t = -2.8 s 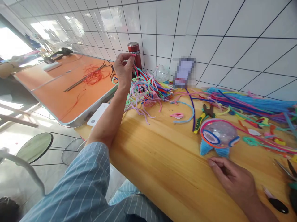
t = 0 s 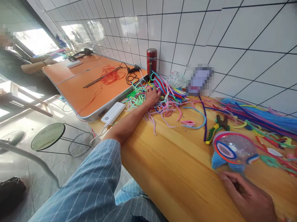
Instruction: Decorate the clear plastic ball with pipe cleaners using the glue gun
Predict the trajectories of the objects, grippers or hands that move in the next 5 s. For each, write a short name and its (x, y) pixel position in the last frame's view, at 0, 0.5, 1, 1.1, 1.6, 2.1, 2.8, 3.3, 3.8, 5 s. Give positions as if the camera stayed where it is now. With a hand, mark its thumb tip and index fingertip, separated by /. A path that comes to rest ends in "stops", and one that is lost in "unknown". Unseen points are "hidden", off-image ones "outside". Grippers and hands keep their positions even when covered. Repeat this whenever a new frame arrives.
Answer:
clear plastic ball with pipe cleaner eyes and blue ears: (234, 149) (234, 149) (234, 149) (234, 149) (234, 149) (234, 149) (234, 149) (234, 149) (235, 147) (228, 145)
left hand: (160, 91)/(156, 90) (151, 84)/(150, 85) (152, 85)/(150, 88) (155, 86)/(153, 86) (166, 96)/(165, 94) (163, 96)/(167, 93) (173, 91)/(169, 91) (214, 118)/(216, 124) (223, 148)/(227, 130) (217, 153)/(228, 132)
right hand: (222, 177)/(221, 177) (221, 175)/(220, 176) (220, 175)/(218, 177) (220, 175)/(218, 177) (220, 175)/(218, 177) (220, 173)/(216, 176) (232, 174)/(228, 177) outside outside (250, 153)/(243, 151)

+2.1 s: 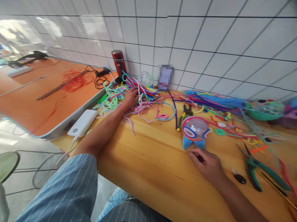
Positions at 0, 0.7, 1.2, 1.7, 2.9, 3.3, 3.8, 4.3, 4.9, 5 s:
left hand: (138, 96)/(141, 93) (144, 90)/(141, 90) (179, 108)/(183, 113) (188, 131)/(190, 116) (187, 137)/(191, 117) (189, 137)/(192, 116) (188, 136)/(188, 116) (187, 135)/(187, 114) (184, 137)/(191, 115) (184, 137)/(190, 115)
right hand: (190, 152)/(189, 156) (198, 150)/(196, 154) (252, 135)/(241, 142) (253, 116)/(254, 122) (207, 130)/(204, 130) (220, 123)/(216, 127) (206, 130)/(203, 130) (200, 136)/(201, 127) (248, 132)/(245, 132) (258, 136)/(253, 135)

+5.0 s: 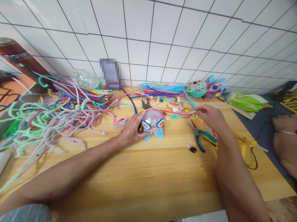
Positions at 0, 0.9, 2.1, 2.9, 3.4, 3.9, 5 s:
orange pipe cleaner: (198, 122) (198, 122) (198, 122) (198, 122) (201, 116) (160, 151) (175, 170)
small orange pipe cleaner piece: hidden (189, 108) (162, 123) stops
left hand: (148, 133)/(147, 111) (148, 132)/(146, 111) (150, 135)/(147, 111) (148, 136)/(150, 124) (161, 150)/(165, 147) (166, 161)/(153, 168) (161, 173)/(155, 177)
right hand: (196, 111)/(194, 111) (196, 108)/(194, 108) (164, 121)/(164, 121) (202, 104)/(204, 106) (204, 110)/(205, 112) (161, 152)/(162, 154) (171, 106)/(174, 108)

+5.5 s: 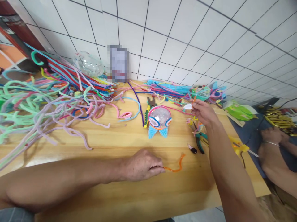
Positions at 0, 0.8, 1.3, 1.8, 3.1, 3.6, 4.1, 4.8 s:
orange pipe cleaner: (175, 170) (171, 148) (174, 143) (165, 148) (162, 151) (165, 153) stops
left hand: (163, 170)/(157, 174) (163, 152)/(157, 159) (166, 153)/(159, 159) (168, 158)/(160, 159) (165, 152)/(161, 157) (162, 148)/(161, 150) (164, 152)/(159, 154) (168, 159)/(160, 158)
right hand: (190, 103)/(191, 103) (179, 148)/(178, 153) (184, 144)/(182, 146) (169, 150)/(166, 146) (168, 162)/(158, 163) (168, 157)/(169, 158) (167, 151)/(171, 158) (173, 145)/(172, 149)

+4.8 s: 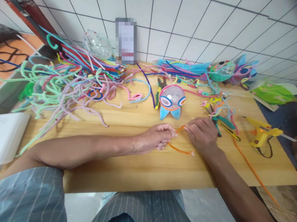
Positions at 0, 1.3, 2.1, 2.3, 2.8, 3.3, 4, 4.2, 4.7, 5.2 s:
orange pipe cleaner: (177, 132) (184, 134) (179, 132) (179, 131) (178, 133) (179, 132) (178, 129) (178, 129) (180, 135) (178, 131)
left hand: (182, 136)/(172, 136) (181, 140)/(175, 141) (180, 132)/(172, 135) (180, 131)/(172, 136) (179, 138)/(173, 137) (180, 133)/(173, 137) (174, 130)/(172, 130) (174, 126)/(170, 130) (183, 136)/(171, 142) (176, 136)/(176, 134)
right hand: (186, 125)/(185, 129) (179, 132)/(184, 140) (181, 132)/(179, 135) (181, 130)/(179, 135) (181, 132)/(176, 134) (183, 131)/(181, 133) (180, 129)/(184, 138) (180, 129)/(184, 139) (185, 132)/(181, 134) (182, 130)/(187, 140)

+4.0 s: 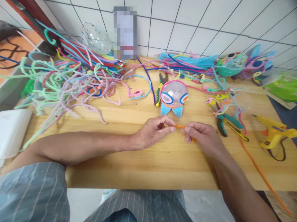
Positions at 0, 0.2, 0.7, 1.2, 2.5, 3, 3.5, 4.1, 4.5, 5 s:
orange pipe cleaner: (180, 127) (179, 127) (181, 134) (180, 130) (175, 124) (185, 127) (186, 125) (193, 123) (192, 122) (190, 125)
left hand: (175, 129)/(173, 128) (175, 124)/(170, 129) (184, 135)/(172, 140) (177, 135)/(178, 132) (173, 118)/(164, 123) (179, 137)/(180, 140) (183, 138)/(180, 143) (185, 139)/(180, 141) (185, 140)/(183, 143) (180, 130)/(181, 142)
right hand: (182, 128)/(185, 137) (182, 128)/(185, 138) (187, 131)/(183, 133) (184, 129)/(189, 139) (184, 129)/(179, 127) (195, 122)/(191, 122) (193, 134)/(191, 130) (185, 128)/(185, 126) stops

